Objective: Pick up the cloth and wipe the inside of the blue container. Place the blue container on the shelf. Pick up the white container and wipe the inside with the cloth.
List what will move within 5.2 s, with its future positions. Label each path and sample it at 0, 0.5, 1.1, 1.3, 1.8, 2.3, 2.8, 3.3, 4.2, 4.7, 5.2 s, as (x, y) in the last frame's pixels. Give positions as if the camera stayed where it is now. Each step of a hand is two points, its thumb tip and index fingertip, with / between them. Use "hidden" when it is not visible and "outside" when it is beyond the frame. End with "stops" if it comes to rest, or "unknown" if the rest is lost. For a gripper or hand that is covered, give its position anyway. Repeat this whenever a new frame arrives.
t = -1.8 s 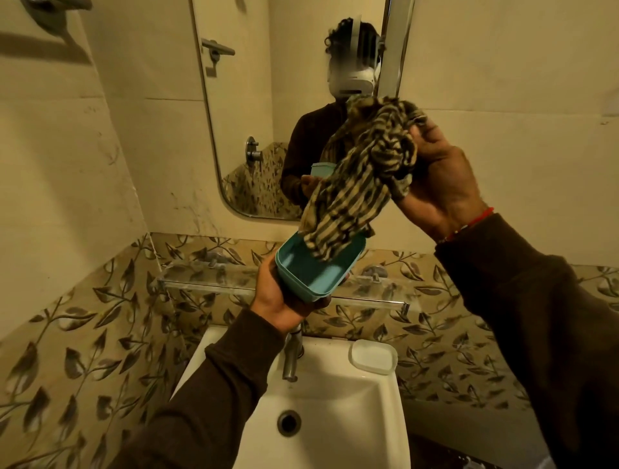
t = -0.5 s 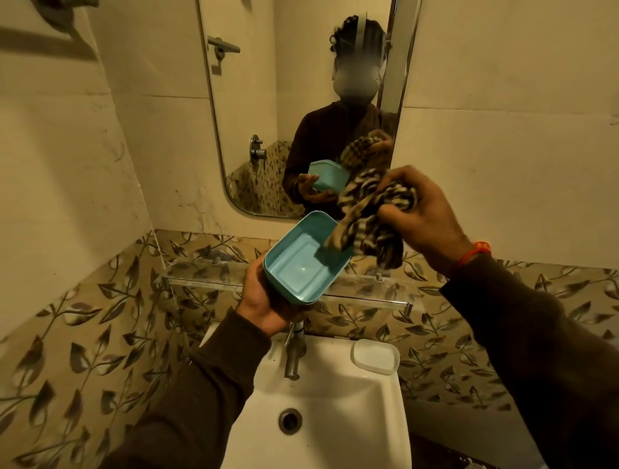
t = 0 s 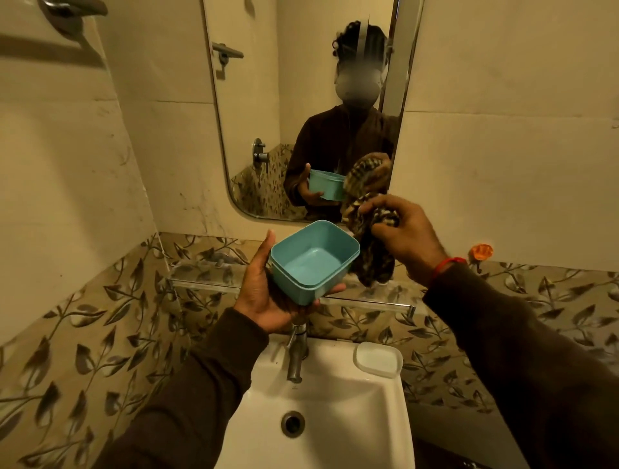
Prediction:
blue plastic container: (314, 261) (289, 262) (255, 247) (245, 247) (241, 262) stops
shallow white container: (378, 360) (378, 360) (378, 360) (378, 360) (378, 360) (378, 360) (378, 360) (378, 360) (378, 360) (375, 354) (366, 341)
checkered cloth: (372, 242) (357, 292) (308, 281) (294, 283) (288, 291) (300, 285) (343, 249) (406, 293) (414, 290) (405, 290) (392, 290)
left hand: (283, 232)/(328, 247) (271, 237)/(292, 253) (232, 232)/(241, 236) (224, 231)/(231, 236) (220, 248)/(225, 246) (222, 245)/(218, 243) (288, 242)/(295, 236) (376, 309)/(376, 316) (373, 374)/(366, 361) (363, 359)/(360, 351) (357, 356)/(341, 346)
right hand: (375, 226)/(361, 211) (327, 238)/(329, 263) (284, 240)/(288, 255) (273, 244)/(277, 259) (261, 259)/(270, 269) (271, 257)/(283, 261) (332, 222)/(344, 211) (400, 268)/(403, 253) (414, 267)/(420, 255) (403, 268)/(409, 255) (390, 264)/(395, 251)

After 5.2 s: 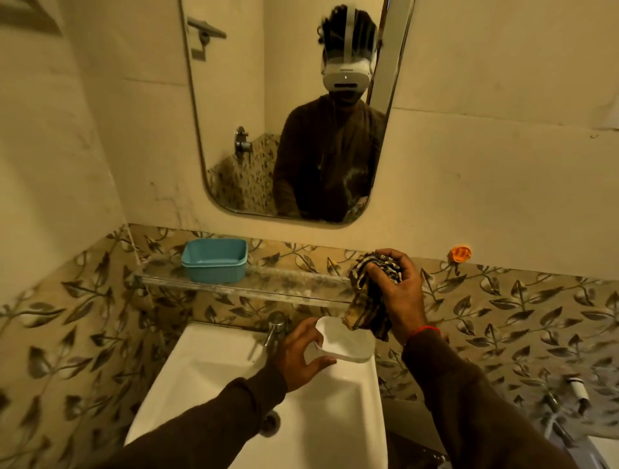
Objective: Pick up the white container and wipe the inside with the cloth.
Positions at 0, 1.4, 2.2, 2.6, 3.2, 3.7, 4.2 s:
shallow white container: (344, 340) (294, 240) (298, 239) (299, 225) (298, 244) (302, 236) (300, 235)
checkered cloth: (371, 292) (305, 215) (302, 221) (295, 241) (309, 245) (302, 259) (300, 255)
left hand: (334, 357)/(319, 346) (284, 209)/(318, 212) (288, 203)/(313, 203) (283, 199)/(302, 189) (295, 209)/(320, 204) (292, 210)/(303, 195) (287, 215)/(307, 212)
right hand: (370, 266)/(376, 253) (295, 229)/(311, 179) (306, 228)/(301, 193) (293, 237)/(278, 212) (313, 226)/(303, 201) (302, 251)/(312, 240) (297, 239)/(290, 219)

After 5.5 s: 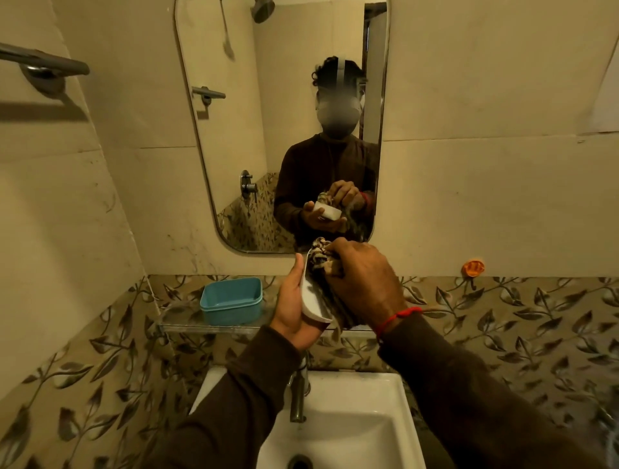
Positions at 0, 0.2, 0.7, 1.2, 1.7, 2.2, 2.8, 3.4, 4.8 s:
shallow white container: (315, 293) (315, 300) (308, 286) (313, 313) (320, 281) (323, 294) (321, 282) hidden (313, 313)
checkered cloth: (329, 278) (326, 287) (335, 325) (342, 311) (336, 311) (340, 331) (338, 313) (331, 332) (328, 312)
left hand: (303, 256)/(340, 256) (305, 263)/(338, 264) (287, 258)/(315, 254) (293, 253)/(343, 275) (304, 285)/(317, 278) (314, 290)/(331, 290) (327, 294)/(318, 272) (315, 304)/(316, 303) (310, 271)/(354, 285)
right hand: (323, 265)/(328, 245) (322, 269)/(324, 252) (329, 304)/(305, 287) (320, 287)/(312, 251) (345, 282)/(346, 265) (336, 296)/(326, 264) (337, 275)/(337, 256) (326, 305)/(308, 275) (311, 300)/(306, 280)

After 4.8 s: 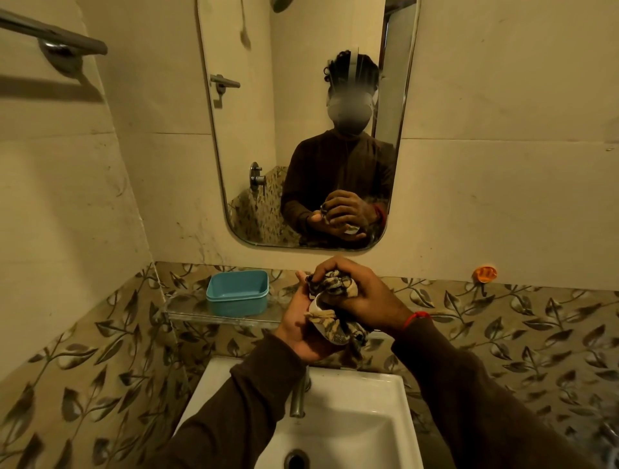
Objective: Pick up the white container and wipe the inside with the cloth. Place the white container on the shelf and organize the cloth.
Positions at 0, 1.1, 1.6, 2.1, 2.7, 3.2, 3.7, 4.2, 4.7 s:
shallow white container: (321, 309) (318, 316) (314, 282) (284, 250) (324, 262) (324, 292) (322, 302) (321, 305) (305, 303)
checkered cloth: (338, 309) (319, 293) (320, 310) (360, 320) (385, 354) (369, 339) (375, 382) (370, 378) (354, 323)
left hand: (320, 267)/(364, 284) (296, 279)/(337, 283) (284, 251)/(310, 243) (243, 227)/(273, 219) (312, 256)/(308, 229) (315, 309)/(317, 267) (304, 315)/(310, 283) (306, 306)/(310, 278) (352, 336)/(352, 320)
right hand: (321, 296)/(317, 276) (317, 310)/(308, 286) (311, 297)/(308, 296) (340, 265)/(352, 295) (357, 261)/(351, 270) (346, 287)/(350, 305) (348, 305)/(351, 324) (349, 290)/(348, 308) (361, 276)/(356, 250)

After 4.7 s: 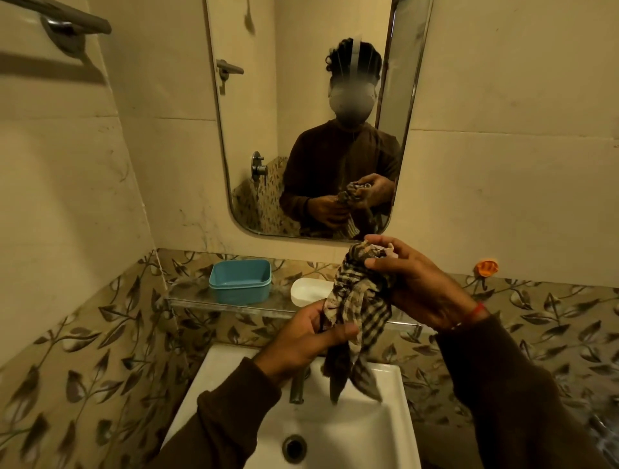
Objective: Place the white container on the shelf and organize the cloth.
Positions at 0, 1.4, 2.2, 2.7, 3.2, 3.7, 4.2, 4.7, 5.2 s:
checkered cloth: (358, 311) (343, 268) (264, 273) (227, 313) (217, 368) (225, 364) (222, 357) (224, 355) (226, 353)
left hand: (357, 324)/(356, 309) (327, 261)/(358, 268) (231, 271)/(217, 258) (205, 315)/(208, 307) (202, 363)/(206, 366) (217, 358)/(218, 357) (215, 355)/(211, 352) (207, 361)/(208, 347) (204, 368)/(203, 337)
right hand: (367, 266)/(361, 240) (353, 244)/(339, 235) (285, 254)/(272, 254) (251, 283)/(235, 284) (218, 359)/(224, 344) (232, 357)/(238, 348) (231, 350)/(240, 341) (243, 354)/(246, 342) (246, 367)/(241, 343)

